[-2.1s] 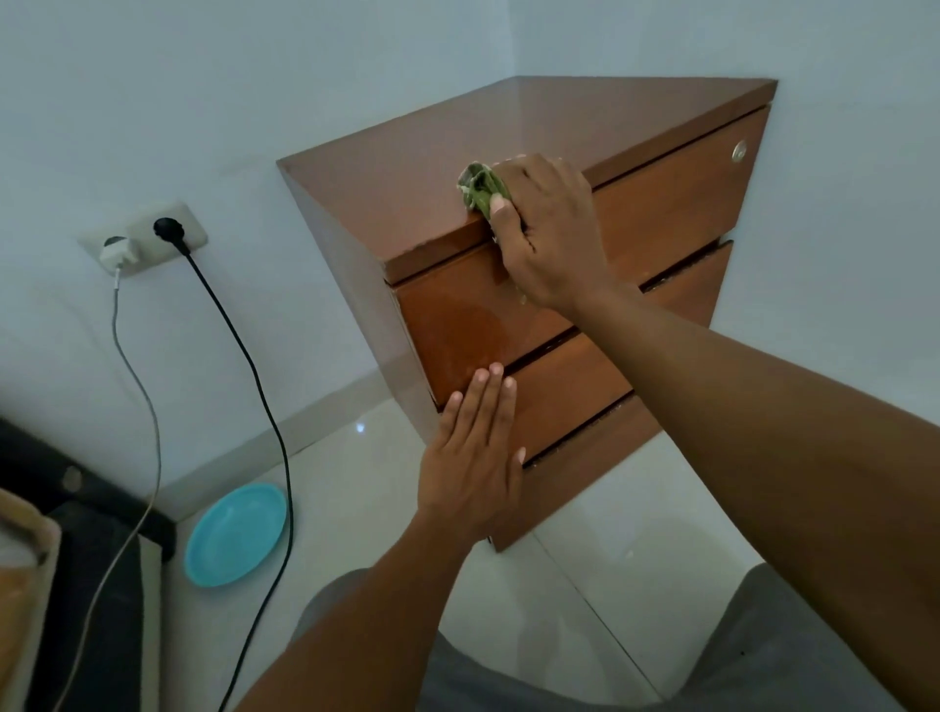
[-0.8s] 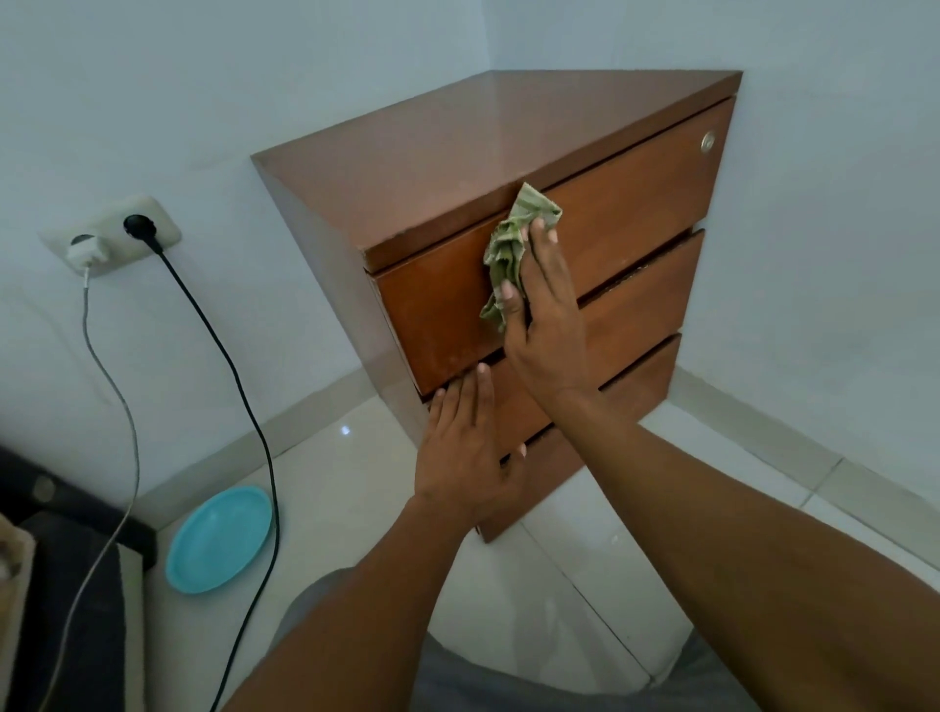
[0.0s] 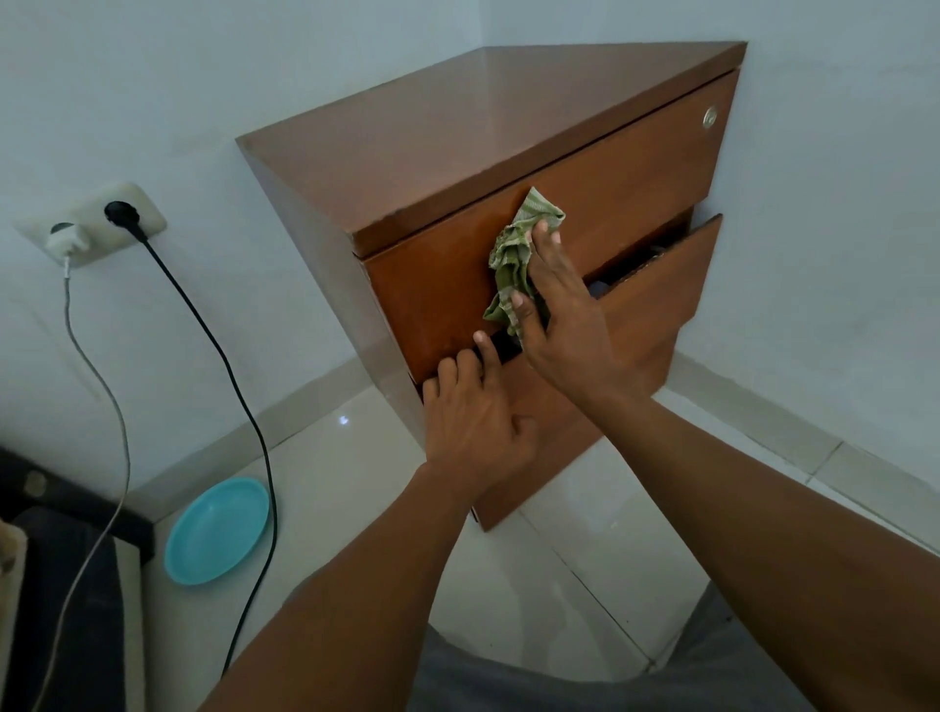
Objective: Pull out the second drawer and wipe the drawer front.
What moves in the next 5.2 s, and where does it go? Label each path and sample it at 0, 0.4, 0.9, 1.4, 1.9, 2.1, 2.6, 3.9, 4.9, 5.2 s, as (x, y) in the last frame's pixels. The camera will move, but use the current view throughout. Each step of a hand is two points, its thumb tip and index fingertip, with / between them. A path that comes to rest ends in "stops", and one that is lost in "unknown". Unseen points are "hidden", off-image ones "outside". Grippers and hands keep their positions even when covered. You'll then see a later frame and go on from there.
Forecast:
green checked cloth: (519, 254) (518, 261) (498, 402) (544, 378) (678, 271) (702, 254) (748, 292) (716, 278) (628, 296) (611, 278)
brown wooden drawer: (602, 344) (620, 356) (624, 360) (624, 360) (624, 360) (624, 360) (624, 360) (624, 360) (572, 357) (552, 345)
left hand: (520, 416)/(475, 341) (549, 415)/(497, 345) (489, 327)/(467, 242) (536, 315)/(514, 237) (640, 316)/(599, 240) (640, 323)/(600, 252) (646, 323)/(612, 247) (663, 333)/(649, 250) (608, 317)/(600, 254) (622, 243)/(646, 177)
right hand: (519, 288)/(535, 233) (528, 300)/(532, 236) (522, 409)/(500, 377) (568, 384)/(551, 353) (714, 274)/(696, 250) (739, 264)/(719, 236) (762, 322)/(756, 306) (737, 282)/(718, 284) (651, 291)/(658, 273) (600, 301)/(633, 270)

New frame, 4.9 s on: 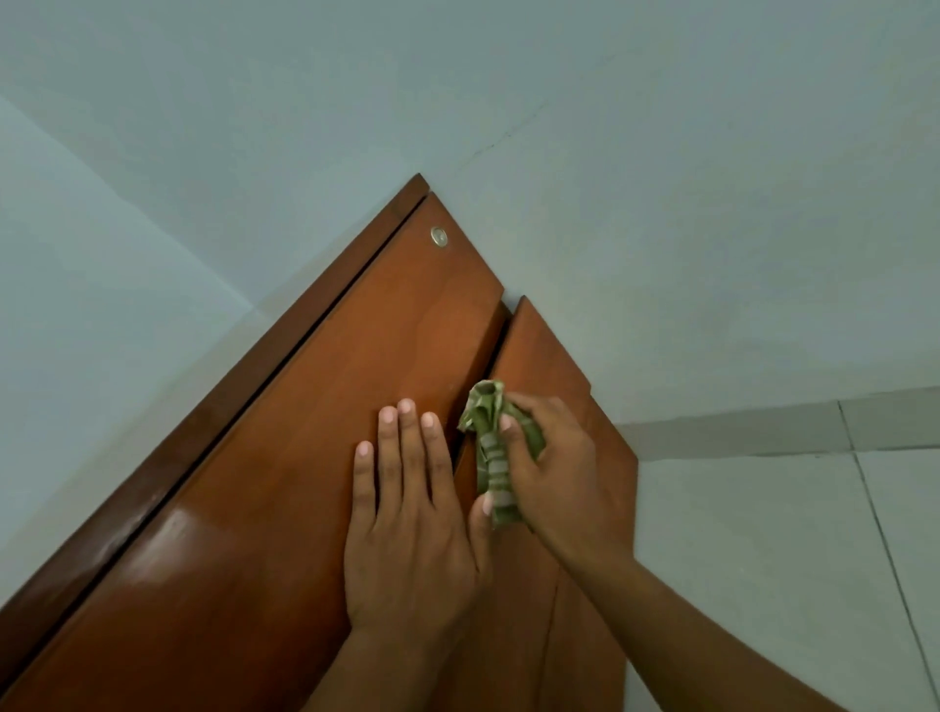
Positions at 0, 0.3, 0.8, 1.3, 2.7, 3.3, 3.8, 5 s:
green checked cloth: (492, 437) (462, 431) (494, 321) (463, 343) (548, 458) (522, 465) (577, 413) (527, 390)
brown wooden drawer: (511, 529) (486, 525) stops
left hand: (480, 485)/(422, 422) (419, 403)/(394, 325) (455, 373)/(439, 301) (441, 383)/(425, 309) (459, 583)/(467, 491) (495, 535)/(496, 455) (508, 516)/(506, 444) (516, 510)/(495, 437)
right hand: (510, 416)/(503, 393) (470, 465)/(479, 406) (504, 336)/(509, 307) (476, 351)/(481, 312) (552, 473)/(553, 460) (521, 498)/(539, 453) (584, 416)/(572, 410) (531, 402)/(537, 363)

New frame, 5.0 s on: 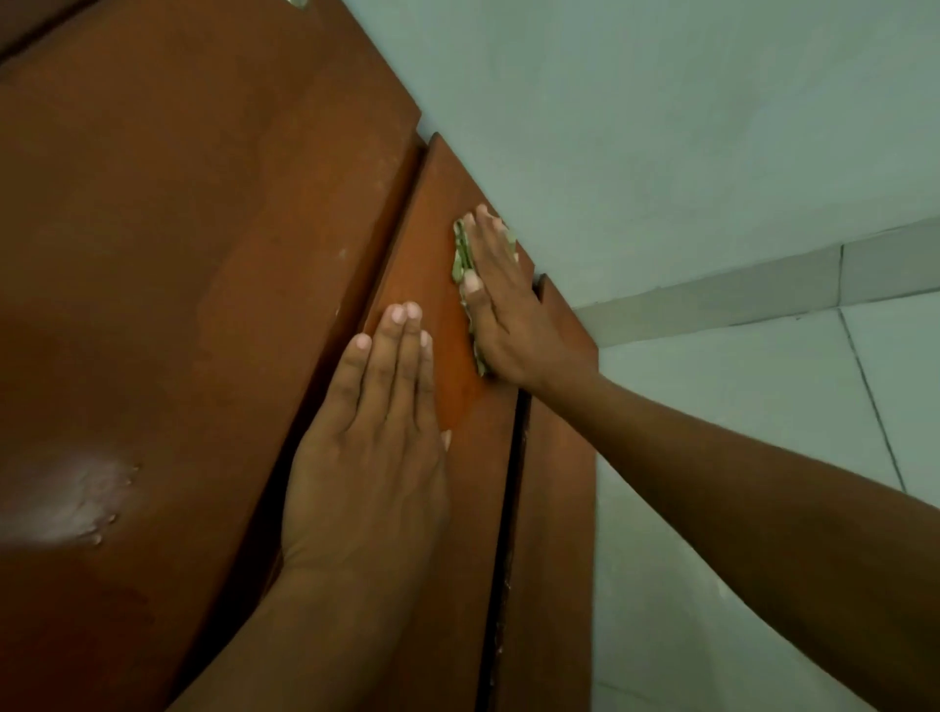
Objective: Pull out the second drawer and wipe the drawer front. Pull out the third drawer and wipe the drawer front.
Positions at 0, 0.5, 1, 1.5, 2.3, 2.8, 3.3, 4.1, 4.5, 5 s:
green checked cloth: (467, 261) (579, 338) (589, 482) (485, 456) (435, 483) (438, 481) (451, 479) (452, 482) (452, 480) (449, 490)
brown wooden drawer: (554, 506) (554, 506) (554, 506) (554, 506) (556, 537) (572, 533) (572, 523) (573, 513) stops
left hand: (463, 421)/(421, 317) (462, 427)/(432, 326) outside/(502, 628) outside/(513, 691) outside/(483, 675) outside/(539, 711) outside/(535, 678) outside/(483, 625) outside/(453, 635) unknown
right hand: (474, 277)/(477, 223) (587, 327)/(574, 316) (594, 446)/(552, 453) (497, 460)/(474, 408) (482, 506)/(445, 445) (484, 501)/(440, 438) (496, 501)/(455, 440) (497, 495)/(451, 436) (501, 495)/(455, 436) (506, 490)/(449, 428)

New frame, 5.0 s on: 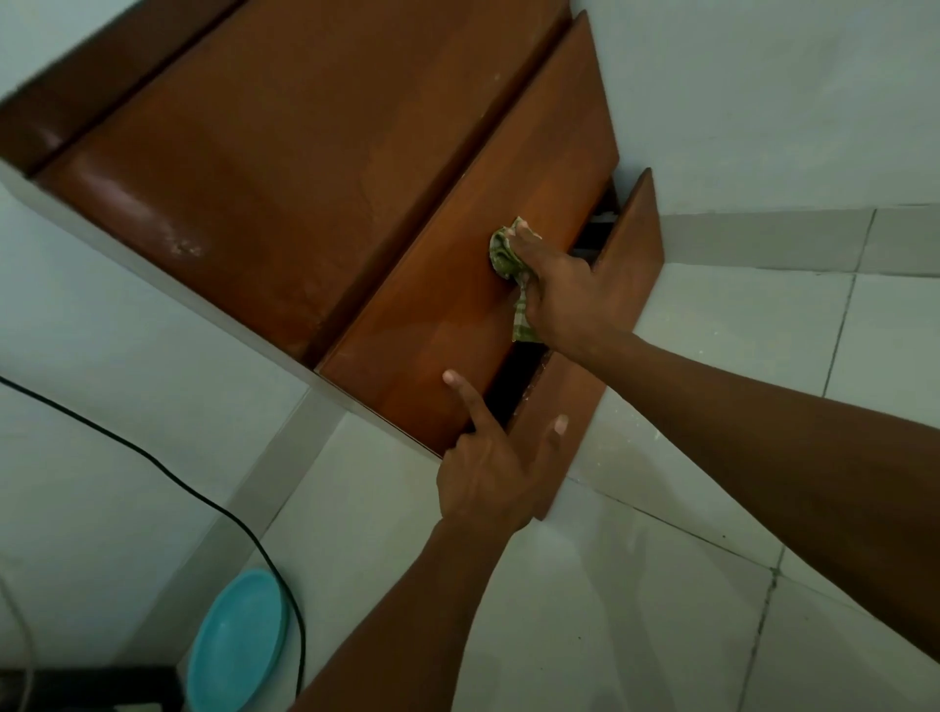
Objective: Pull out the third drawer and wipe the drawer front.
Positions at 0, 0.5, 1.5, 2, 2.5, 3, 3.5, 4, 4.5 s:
green checked cloth: (510, 261) (513, 260) (549, 324) (601, 226) (616, 204) (627, 177) (646, 193) (638, 234) (630, 273)
right hand: (545, 270)/(522, 223) (547, 267)/(523, 228) (572, 344)/(546, 334) (621, 247)/(592, 242) (630, 224)/(611, 212) (626, 187)/(619, 184) (649, 203)/(658, 185) (642, 239)/(643, 230) (633, 279)/(641, 268)

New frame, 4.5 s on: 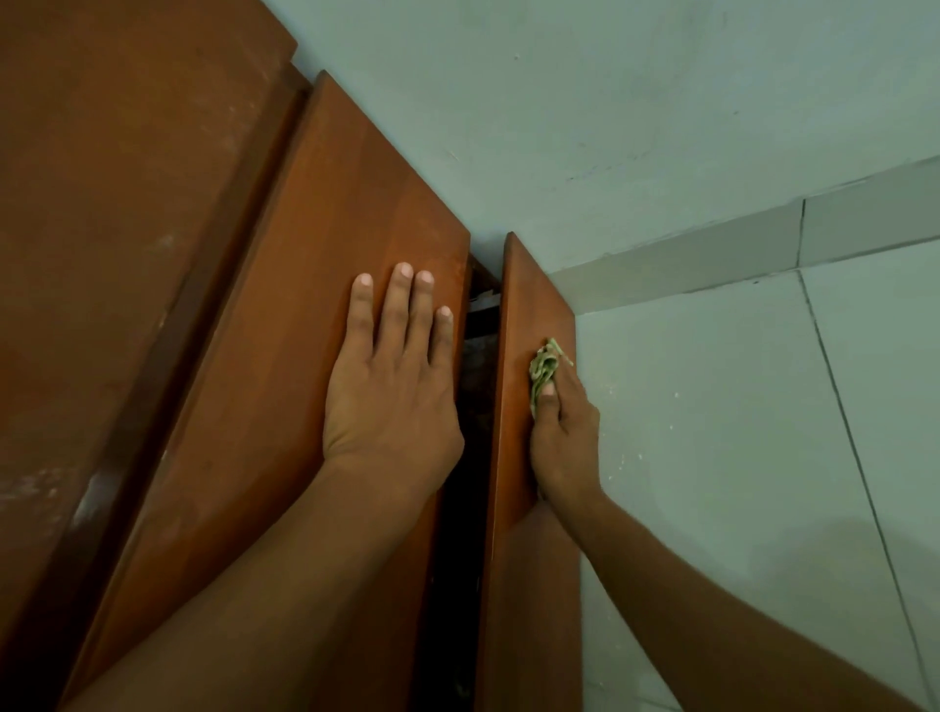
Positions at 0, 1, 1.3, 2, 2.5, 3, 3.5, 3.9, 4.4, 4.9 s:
green checked cloth: (545, 370) (568, 375) (535, 525) (511, 708) (554, 645) (517, 640) (506, 497) (482, 699) (498, 350) (470, 383)
brown wooden drawer: (532, 484) (532, 484) (532, 484) (532, 484) (532, 484) (529, 517) (493, 500) (496, 475) stops
left hand: (465, 372)/(450, 279) (472, 377)/(460, 292) (463, 392)/(453, 307) outside/(387, 620) (442, 708)/(417, 569) (424, 706)/(398, 580) (420, 691)/(389, 574) (443, 672)/(405, 537) (434, 348)/(413, 250) (444, 340)/(426, 247)
right hand: (552, 383)/(554, 353) (589, 345)/(571, 348) (571, 486)/(553, 471) outside/(524, 642) (579, 629)/(569, 619) (522, 652)/(541, 587) (515, 509)/(524, 475) outside/(503, 652) (502, 371)/(515, 333) (494, 374)/(490, 339)

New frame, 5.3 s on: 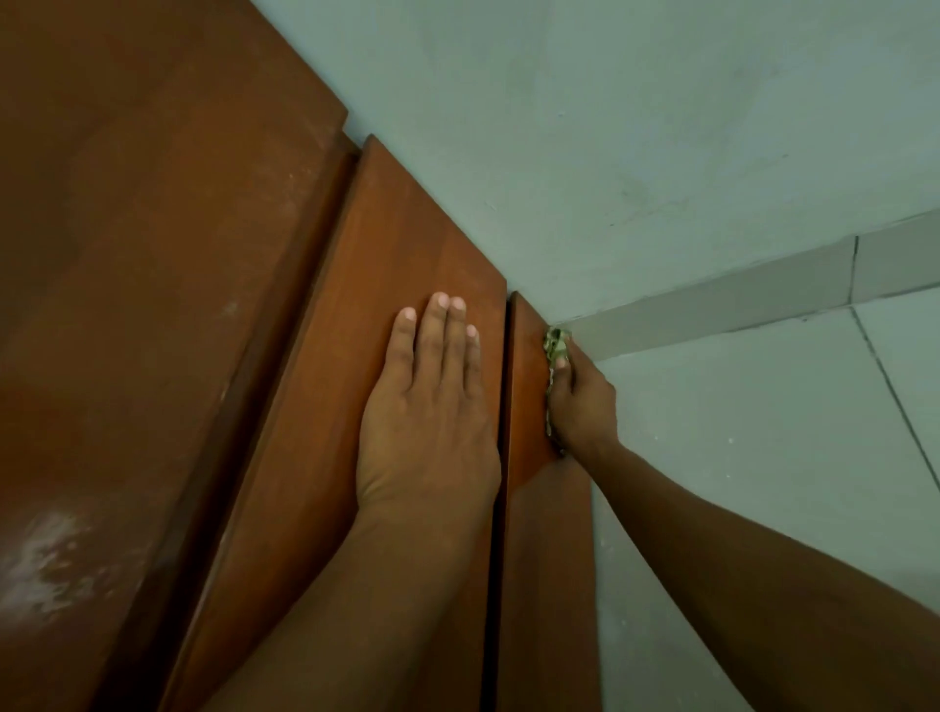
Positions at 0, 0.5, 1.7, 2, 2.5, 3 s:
green checked cloth: (555, 361) (562, 409) outside hidden hidden hidden
left hand: (497, 394)/(476, 299) (501, 394)/(475, 300) (152, 311)/(253, 201) unknown
right hand: (564, 357)/(558, 344) (573, 406)/(571, 394) outside/(596, 3) unknown

